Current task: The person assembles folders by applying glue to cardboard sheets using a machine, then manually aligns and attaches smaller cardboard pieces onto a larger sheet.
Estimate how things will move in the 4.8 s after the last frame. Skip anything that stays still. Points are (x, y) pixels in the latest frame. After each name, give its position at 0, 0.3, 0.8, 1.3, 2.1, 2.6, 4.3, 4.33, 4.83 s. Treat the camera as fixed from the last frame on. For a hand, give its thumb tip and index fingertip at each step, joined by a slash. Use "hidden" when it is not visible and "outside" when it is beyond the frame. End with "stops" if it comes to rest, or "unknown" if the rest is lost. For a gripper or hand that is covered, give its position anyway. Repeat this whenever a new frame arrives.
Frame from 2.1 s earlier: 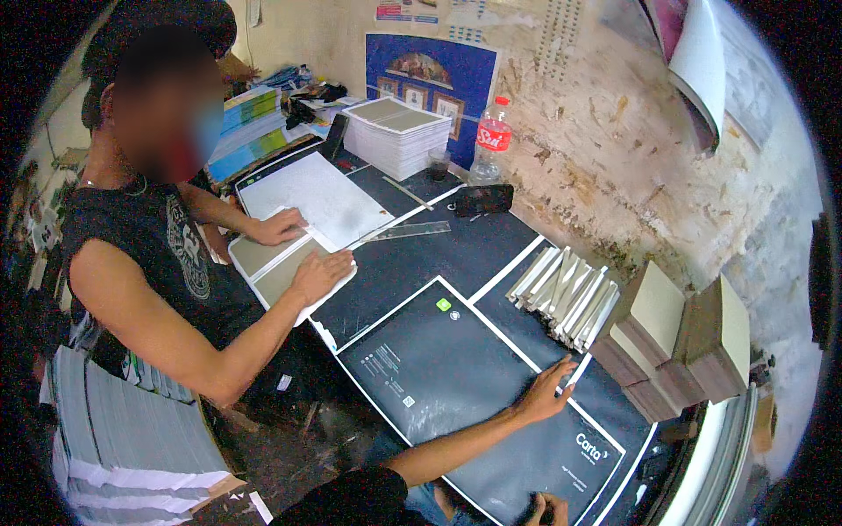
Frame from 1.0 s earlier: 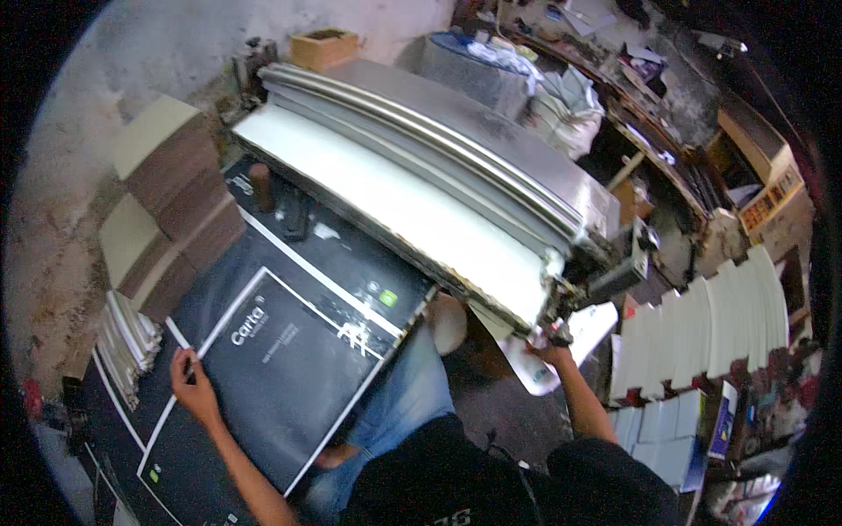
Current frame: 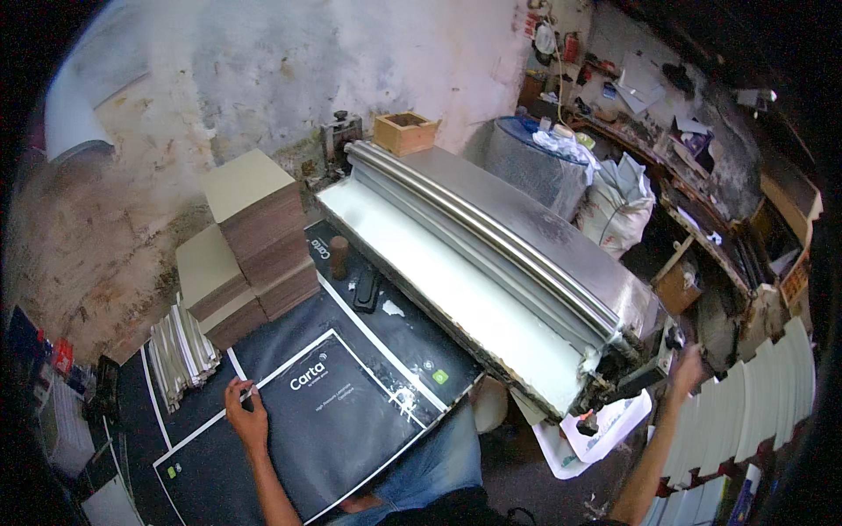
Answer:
white printed cover sheet: (601, 431) (601, 431) hidden hidden (589, 430) (580, 427) (665, 174) (652, 169) (504, 219)
left hand: (253, 390)/(249, 384) (240, 393)/(237, 389) (261, 389)/(253, 381) (269, 383)/(250, 372) (243, 392)/(235, 382) (237, 400)/(229, 392) (489, 283)/(473, 298) (502, 265)/(490, 285) (443, 195)/(455, 221)
right hand: (682, 354)/(688, 349) (550, 182)/(553, 145) (485, 193)/(509, 177) (524, 223)/(528, 201) (555, 425)/(569, 417) (548, 430)/(563, 412) (659, 208)/(651, 191) (639, 207)/(632, 187) (507, 194)/(499, 193)

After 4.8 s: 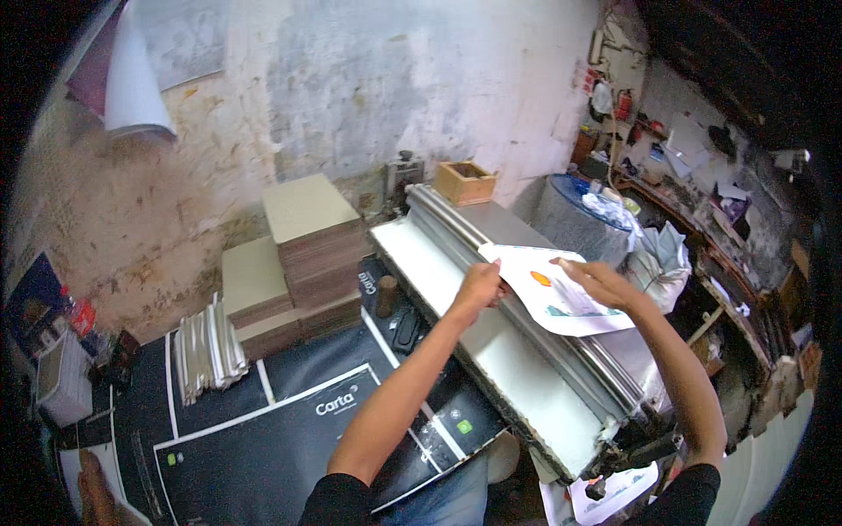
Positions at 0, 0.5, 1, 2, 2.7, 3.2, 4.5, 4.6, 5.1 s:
white printed cover sheet: (555, 288) (576, 276) (569, 282) (564, 284) (427, 285) (321, 460) (311, 462) stops
grey cardboard panel: (251, 272) (251, 272) (251, 272) (251, 272) (251, 272) (251, 272) (251, 272) (251, 272) (239, 288)
left hand: (503, 258)/(510, 284) (495, 309)/(478, 316) (508, 340)/(512, 311) (522, 334)/(532, 321) (406, 375)/(404, 359) (202, 460)/(174, 411) (263, 432)/(248, 412) (287, 455)/(273, 433) (260, 494)/(243, 478)
right hand: (563, 267)/(554, 263) (556, 281)/(571, 258) (549, 291)/(564, 264) (552, 287)/(558, 270) (578, 380)/(578, 361) (449, 375)/(442, 334) (290, 369)/(274, 357) (269, 330)/(252, 314) (283, 307)/(261, 298)

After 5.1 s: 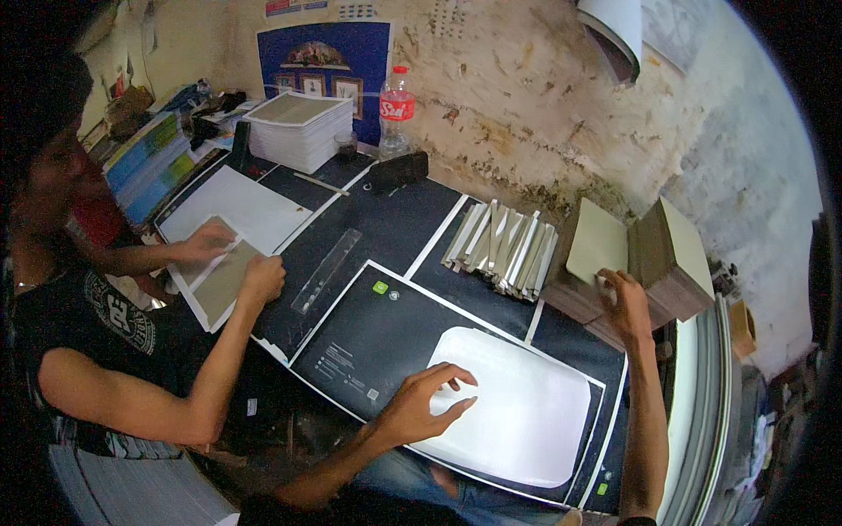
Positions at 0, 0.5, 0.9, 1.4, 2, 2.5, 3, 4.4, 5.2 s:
grey cardboard panel: (597, 245) (530, 363) (475, 367) (471, 389) (474, 394) (475, 394) (477, 395) (485, 395) (484, 394)
left hand: (473, 406)/(476, 381) (476, 385)/(468, 348) (447, 390)/(431, 346) (443, 434)/(430, 364) (443, 440)/(429, 376) (445, 441)/(431, 378) (441, 443)/(429, 374) (497, 405)/(507, 371) (498, 406)/(507, 372)
right hand: (614, 294)/(608, 271) (596, 387)/(622, 356) (500, 417)/(500, 420) (482, 435)/(492, 431) (486, 441)/(494, 437) stops

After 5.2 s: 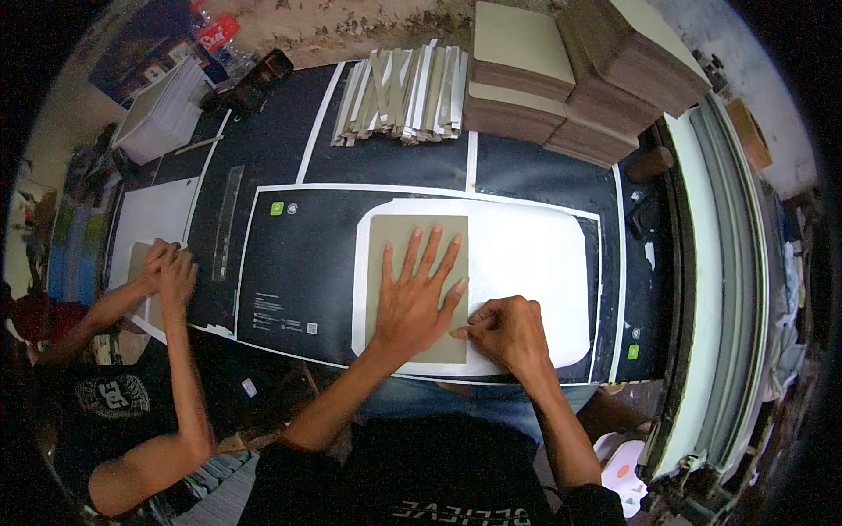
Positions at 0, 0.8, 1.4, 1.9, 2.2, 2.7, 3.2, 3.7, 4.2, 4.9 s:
grey cardboard panel: (417, 287) (390, 288) stops
grey cardboard panel: (521, 41) (531, 33) (527, 205) (524, 276) (508, 288) stops
left hand: (462, 284)/(456, 238) (461, 297)/(442, 248) (489, 272)/(483, 242) (478, 328)/(470, 270) (466, 354)/(458, 286) (468, 355)/(462, 289) (467, 354)/(462, 257) (469, 354)/(469, 248) (463, 354)/(471, 245) (466, 336)/(467, 249)
right hand: (463, 331)/(478, 326) (531, 88)/(532, 54) (562, 296)/(598, 265) (559, 327)/(572, 315) (549, 335)/(560, 327) (549, 338)/(563, 333) (548, 339)/(561, 336) (549, 344)/(563, 337) (511, 349)/(529, 257) (515, 342)/(540, 248)

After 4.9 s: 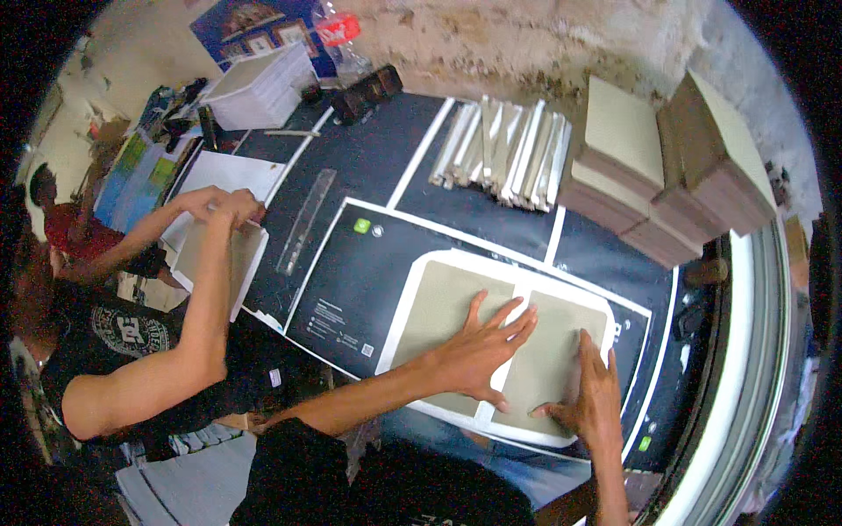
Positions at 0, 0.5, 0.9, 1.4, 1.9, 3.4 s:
left hand: (505, 395)/(530, 317) (406, 123)/(383, 104) (414, 104)/(389, 85) (423, 108)/(399, 88) (433, 112)/(415, 92) (427, 107)/(400, 83)
right hand: (545, 411)/(593, 332) (626, 349)/(650, 330) (625, 350)/(650, 330) (625, 355)/(652, 334) stops

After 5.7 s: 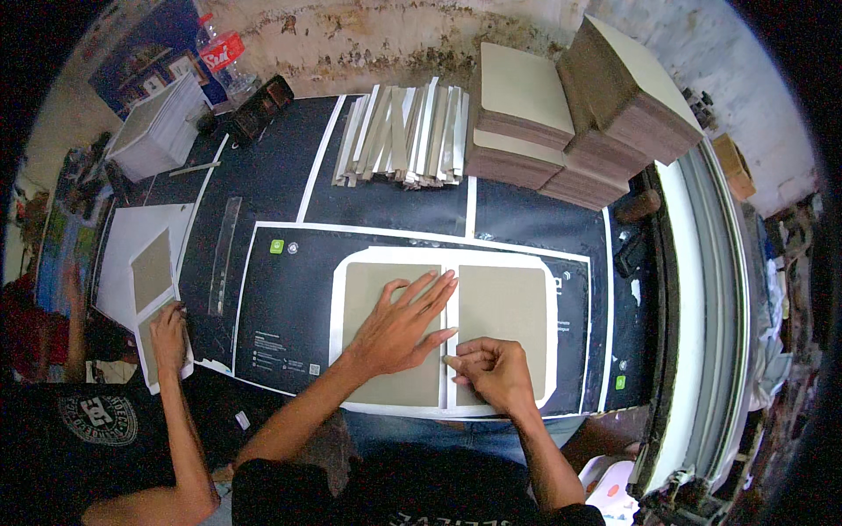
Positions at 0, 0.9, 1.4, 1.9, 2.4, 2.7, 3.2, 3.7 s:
right hand: (454, 360)/(457, 356) (453, 361)/(454, 357) (452, 384)/(469, 372) (448, 392)/(467, 375) (445, 390)/(466, 373) (449, 398)/(469, 373) (453, 368)/(476, 357) (623, 336)/(614, 326)

